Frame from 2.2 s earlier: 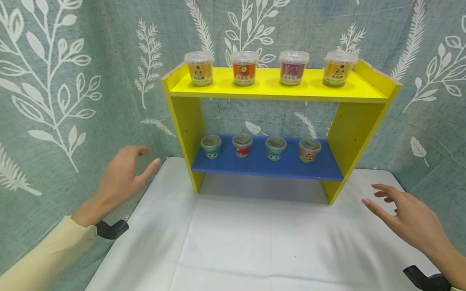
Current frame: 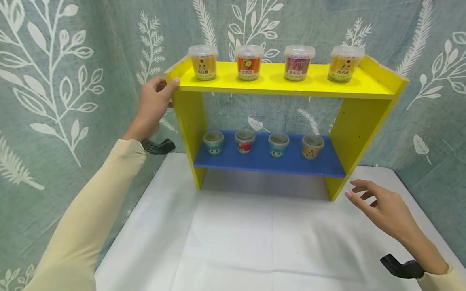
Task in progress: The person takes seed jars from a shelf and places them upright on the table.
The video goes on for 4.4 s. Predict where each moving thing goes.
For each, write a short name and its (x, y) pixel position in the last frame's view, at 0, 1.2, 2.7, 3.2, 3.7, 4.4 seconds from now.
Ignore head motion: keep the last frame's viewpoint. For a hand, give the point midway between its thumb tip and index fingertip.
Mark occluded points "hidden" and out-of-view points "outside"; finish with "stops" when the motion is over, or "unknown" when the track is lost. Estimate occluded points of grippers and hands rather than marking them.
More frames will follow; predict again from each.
right hand: (339, 189) (348, 144) (358, 56) (344, 53) (339, 56) (343, 54)

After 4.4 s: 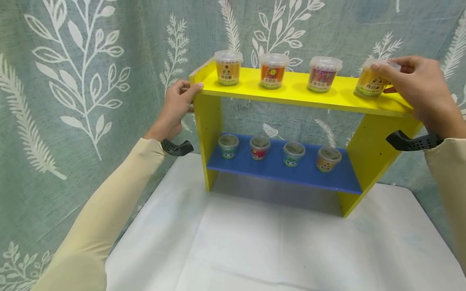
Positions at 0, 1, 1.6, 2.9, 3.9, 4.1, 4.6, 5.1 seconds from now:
yellow-labeled seed jar: (375, 78) (394, 88) (404, 101) (398, 164) (374, 197) (370, 204) (358, 216) (352, 222)
right hand: (372, 67) (392, 76) (401, 87) (393, 152) (365, 191) (361, 197) (350, 209) (342, 216)

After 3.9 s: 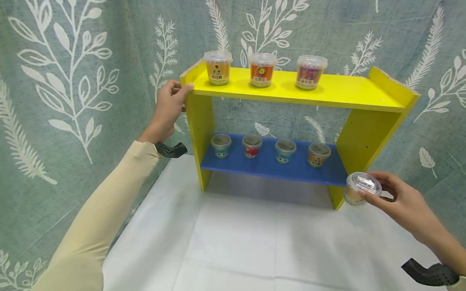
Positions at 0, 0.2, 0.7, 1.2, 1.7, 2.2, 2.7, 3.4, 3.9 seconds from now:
yellow-labeled seed jar: (361, 188) (358, 195) (347, 207) (342, 213) (340, 217) (339, 219) (337, 222) stops
right hand: (353, 183) (349, 189) (340, 201) (333, 208) (332, 211) (331, 214) (329, 217) (331, 216) (336, 198)

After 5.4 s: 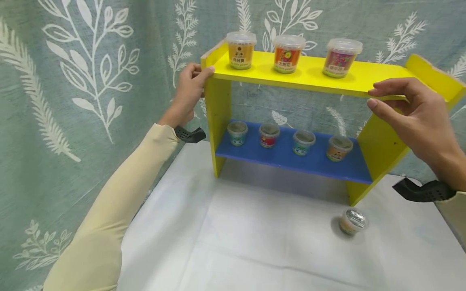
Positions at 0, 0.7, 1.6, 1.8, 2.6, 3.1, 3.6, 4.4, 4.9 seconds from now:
purple-labeled seed jar: (341, 58) (341, 58) (340, 58) (340, 59) (343, 58) (355, 59) (368, 68) (374, 83) (374, 99)
right hand: (362, 96) (361, 60) (343, 48) (338, 47) (340, 48) (351, 48) (364, 55) (371, 72) (370, 91)

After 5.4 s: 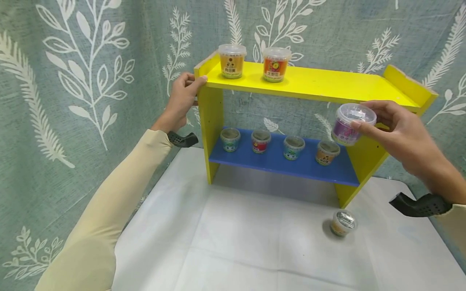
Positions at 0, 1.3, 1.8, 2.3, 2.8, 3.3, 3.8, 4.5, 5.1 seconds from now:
purple-labeled seed jar: (352, 124) (343, 168) (339, 181) (333, 191) (333, 192) (331, 197) (329, 202) (325, 207) (322, 211)
right hand: (348, 116) (337, 163) (331, 175) (324, 186) (324, 188) (321, 191) (320, 196) (315, 201) (313, 206)

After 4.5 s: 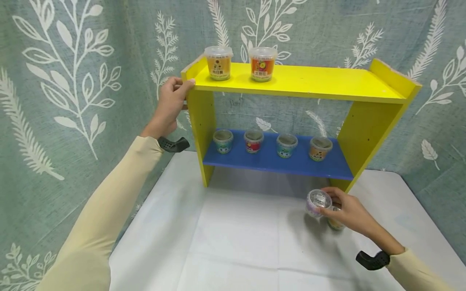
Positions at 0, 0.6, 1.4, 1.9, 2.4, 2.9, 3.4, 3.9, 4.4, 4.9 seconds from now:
purple-labeled seed jar: (318, 204) (316, 208) (313, 210) stops
right hand: (309, 199) (307, 203) (305, 207) (304, 208) (307, 198) (312, 173) (324, 135) (311, 108) (295, 86) (276, 74)

